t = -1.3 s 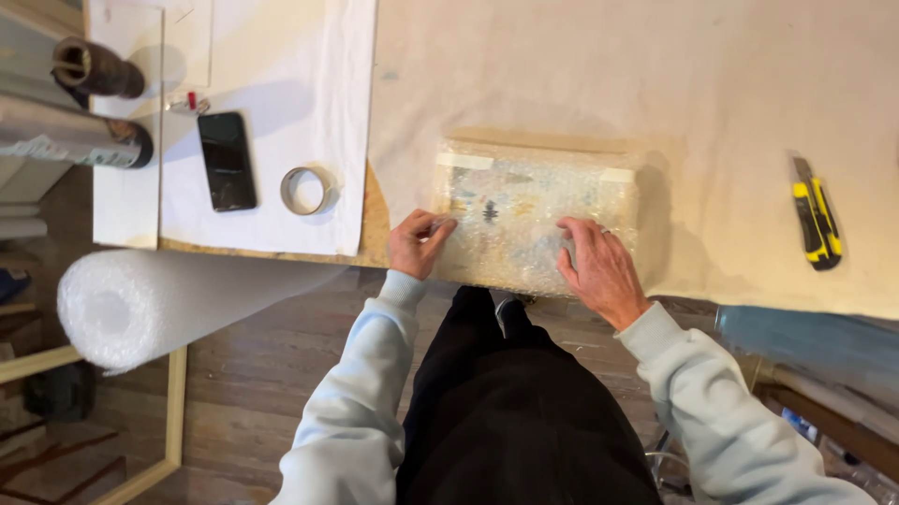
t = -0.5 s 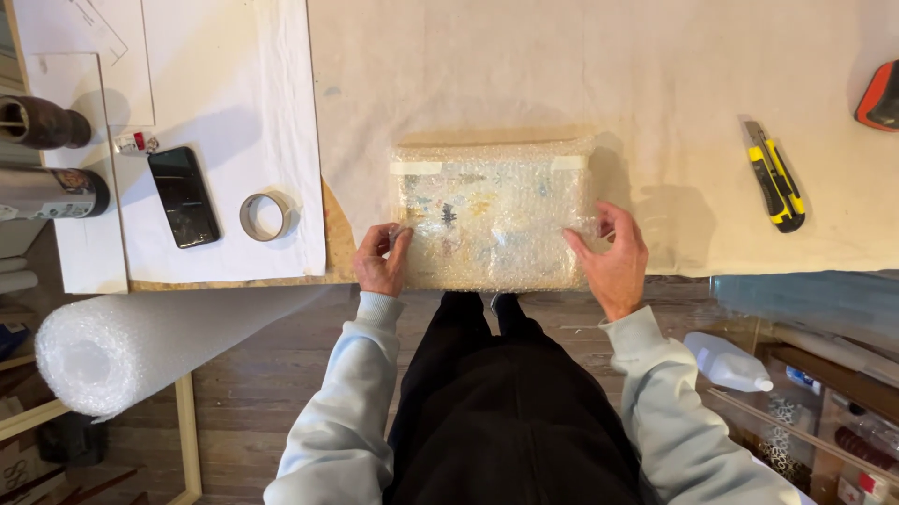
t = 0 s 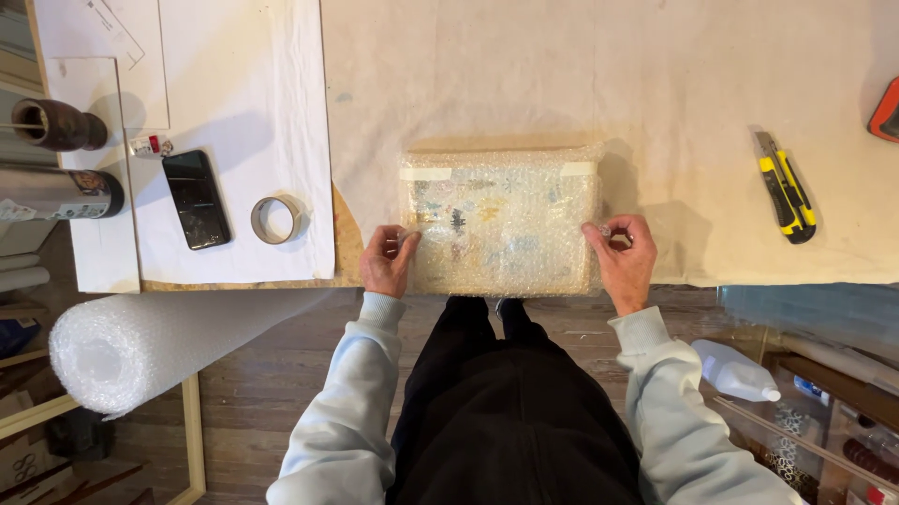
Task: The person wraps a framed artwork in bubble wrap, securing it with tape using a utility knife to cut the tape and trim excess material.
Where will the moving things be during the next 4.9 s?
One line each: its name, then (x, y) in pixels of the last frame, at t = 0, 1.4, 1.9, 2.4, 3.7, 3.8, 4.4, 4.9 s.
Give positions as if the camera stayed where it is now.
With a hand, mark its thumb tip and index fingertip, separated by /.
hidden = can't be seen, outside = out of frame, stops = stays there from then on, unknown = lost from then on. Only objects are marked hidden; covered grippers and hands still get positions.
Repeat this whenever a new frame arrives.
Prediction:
yellow and black utility knife: (785, 191) (785, 191) (762, 164) (505, 243) (518, 248) stops
roll of masking tape: (277, 220) (277, 220) (277, 220) (277, 220) (263, 240) (253, 239) (262, 296) (296, 333)
strip of masking tape: hidden hidden hidden hidden hidden hidden (342, 275) (369, 336)
left hand: (416, 235)/(406, 233) (412, 242)/(400, 231) (416, 243)/(403, 233) (413, 237)/(401, 229) (275, 270)/(272, 246) (271, 278)/(268, 250) (268, 309)/(291, 260) (312, 350)/(314, 349)
right hand: (587, 228)/(605, 226) (588, 234)/(605, 216) (743, 195)/(764, 170) (515, 265)/(513, 234) (289, 254)/(286, 214) (288, 254)/(286, 224) (397, 262)/(398, 254) (428, 327)/(448, 285)

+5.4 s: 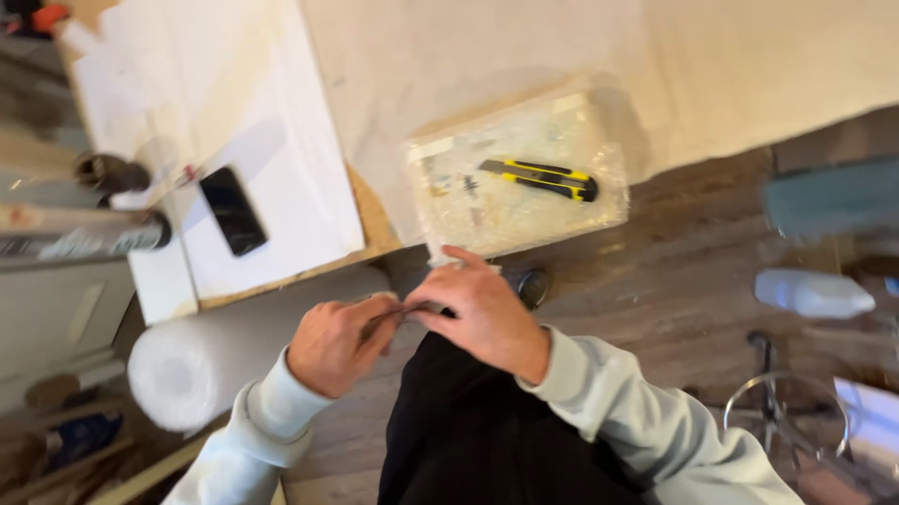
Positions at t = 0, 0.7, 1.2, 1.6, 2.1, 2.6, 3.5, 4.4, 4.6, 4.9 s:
bubble-wrapped framed artwork: (513, 178) (513, 178) (513, 178) (513, 178) (513, 178) (531, 224) (519, 216) (478, 222) (482, 222) (490, 221)
roll of masking tape: (382, 317) (328, 189) (394, 185) (394, 185) (394, 185) hidden hidden hidden hidden hidden
strip of masking tape: (438, 267) (594, 264) (727, 270) (763, 263) (769, 249) (725, 224) (709, 218) (684, 236) (694, 234) (710, 231)
left hand: (392, 316)/(396, 311) (366, 213)/(349, 164) (690, 258)/(727, 270) (803, 248)/(822, 247) (793, 251)/(813, 248) (777, 213)/(776, 209) (764, 215)/(757, 209) (744, 225)/(738, 218) (749, 226)/(742, 218) (751, 224)/(746, 217)
right hand: (414, 317)/(411, 303) (585, 276)/(607, 241) (744, 266)/(733, 261) (778, 253)/(766, 243) (752, 254)/(739, 247) (691, 235)/(683, 237) (675, 227)/(664, 230) (641, 236)/(625, 233) (647, 233)/(629, 228) (659, 234)/(648, 230)

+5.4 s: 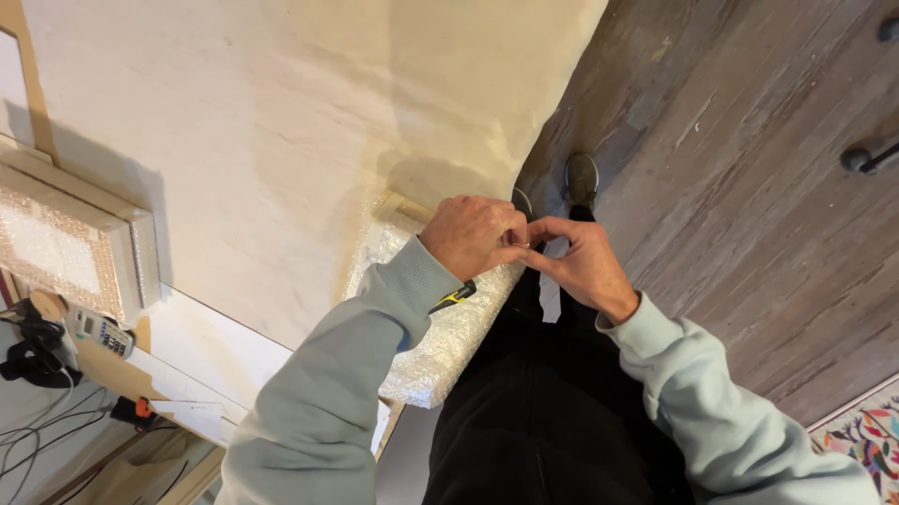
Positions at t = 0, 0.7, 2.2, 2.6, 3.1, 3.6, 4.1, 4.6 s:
bubble-wrapped framed artwork: (433, 297) (438, 292) (493, 276) (493, 275) (497, 270) (499, 271) (418, 277) (418, 277)
strip of masking tape: (531, 247) (523, 241) (555, 227) (550, 237) (547, 251) (549, 259) (504, 264) (504, 264)
left hand: (526, 256)/(515, 244) (487, 269)/(496, 239) (545, 233)/(535, 222) (548, 238)/(537, 224) (548, 236)/(538, 223) (551, 230)/(543, 216) (461, 255)/(454, 227) (394, 355)/(366, 352)
right hand: (518, 261)/(520, 239) (523, 249)/(528, 238) (572, 234)/(573, 222) (552, 260)/(555, 248) (541, 280)/(538, 268) (540, 311)/(533, 283) (519, 328)/(498, 307) (413, 400)/(402, 399)

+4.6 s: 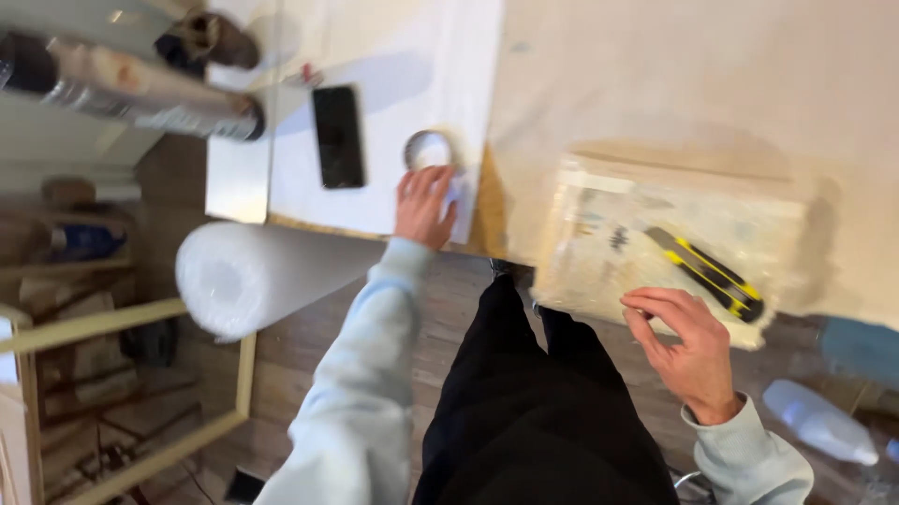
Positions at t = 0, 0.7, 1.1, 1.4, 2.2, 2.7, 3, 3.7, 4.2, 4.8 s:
roll of masking tape: (431, 154) (428, 234) (411, 256) (404, 261) (369, 197) (421, 189) stops
strip of masking tape: hidden hidden (465, 257) (486, 267) (435, 298) (578, 377) (605, 346) (608, 285) (586, 257) (585, 255)
left hand: (449, 205)/(447, 169) (423, 264)/(425, 226) (406, 277)/(432, 231) (413, 269)/(425, 261) (407, 202)/(409, 196) (474, 248)/(452, 213) (581, 351)/(576, 342) (586, 262)/(594, 259) (610, 248)/(623, 246) (615, 249)/(639, 238)
right hand: (630, 307)/(629, 296) (455, 239)/(457, 230) (506, 253)/(508, 243) (553, 265)/(554, 256) (391, 358)/(378, 348) (559, 378)/(566, 326) (608, 353)/(602, 315) (610, 327)/(580, 306) (538, 268)/(535, 264) (536, 266)/(533, 263)

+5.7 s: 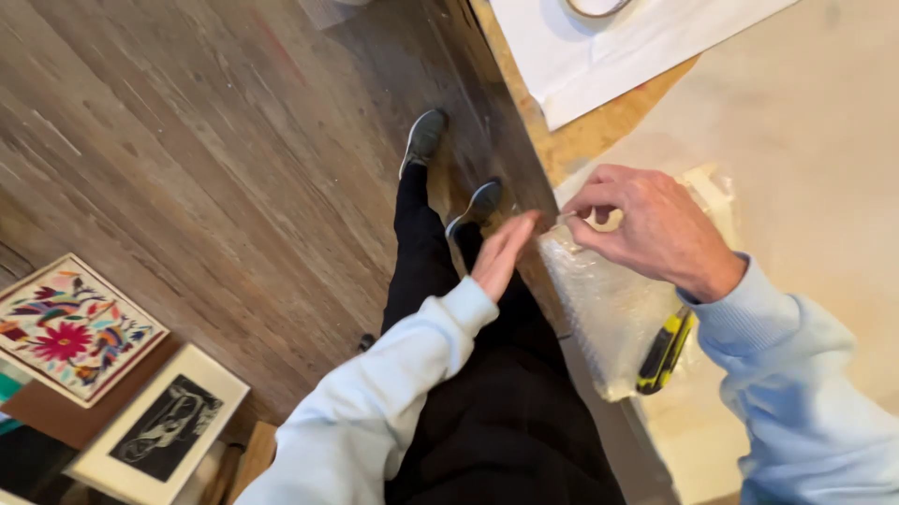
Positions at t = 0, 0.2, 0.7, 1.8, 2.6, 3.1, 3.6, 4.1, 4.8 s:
strip of masking tape: (559, 220) (552, 212) (544, 214) (563, 207) (556, 213) (550, 203) (553, 235) (562, 249) (564, 249)
left hand: (536, 232)/(556, 238) (570, 280)/(559, 241) (581, 248)/(581, 226) (582, 247)/(572, 224) (580, 240)/(544, 201) (571, 237)/(548, 186) (569, 241)/(561, 206) (560, 246)/(559, 213) (560, 248)/(558, 212)
right hand: (581, 231)/(582, 221) (567, 206)/(569, 198) (556, 200)/(558, 190) (585, 192)/(582, 184) (581, 195)/(583, 187) (578, 177)/(577, 170) (575, 241)/(574, 231) (586, 273)/(582, 258) (587, 273)/(581, 260)

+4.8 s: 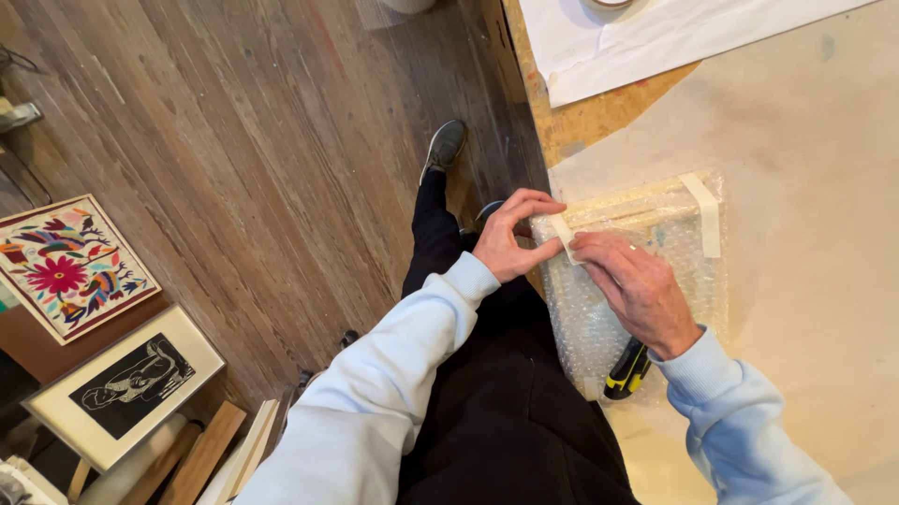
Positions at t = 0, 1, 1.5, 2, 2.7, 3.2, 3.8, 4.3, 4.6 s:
bubble-wrapped framed artwork: (635, 285) (633, 274) (644, 272) (636, 277) (641, 304) (638, 301) (618, 295) (622, 305) (623, 301)
yellow and black utility knife: (631, 363) (631, 363) (652, 332) (638, 320) (622, 368) stops
strip of masking tape: (565, 237) (560, 220) (572, 232) (572, 232) hidden hidden hidden hidden hidden
left hand: (559, 247)/(561, 213) (554, 238)/(555, 199) (574, 246)/(568, 185) (573, 266)/(622, 257) (561, 247)/(602, 220) (562, 250)/(602, 207) (564, 213)/(557, 198) (573, 222)/(615, 209) (568, 213)/(626, 216)
right hand: (585, 266)/(579, 251) (588, 278)/(570, 253) (626, 328)/(644, 316) (634, 348)/(670, 342) (607, 347)/(648, 337) (584, 300)/(604, 286) (593, 285)/(613, 278) (629, 261)/(655, 246) (631, 260)/(644, 248)

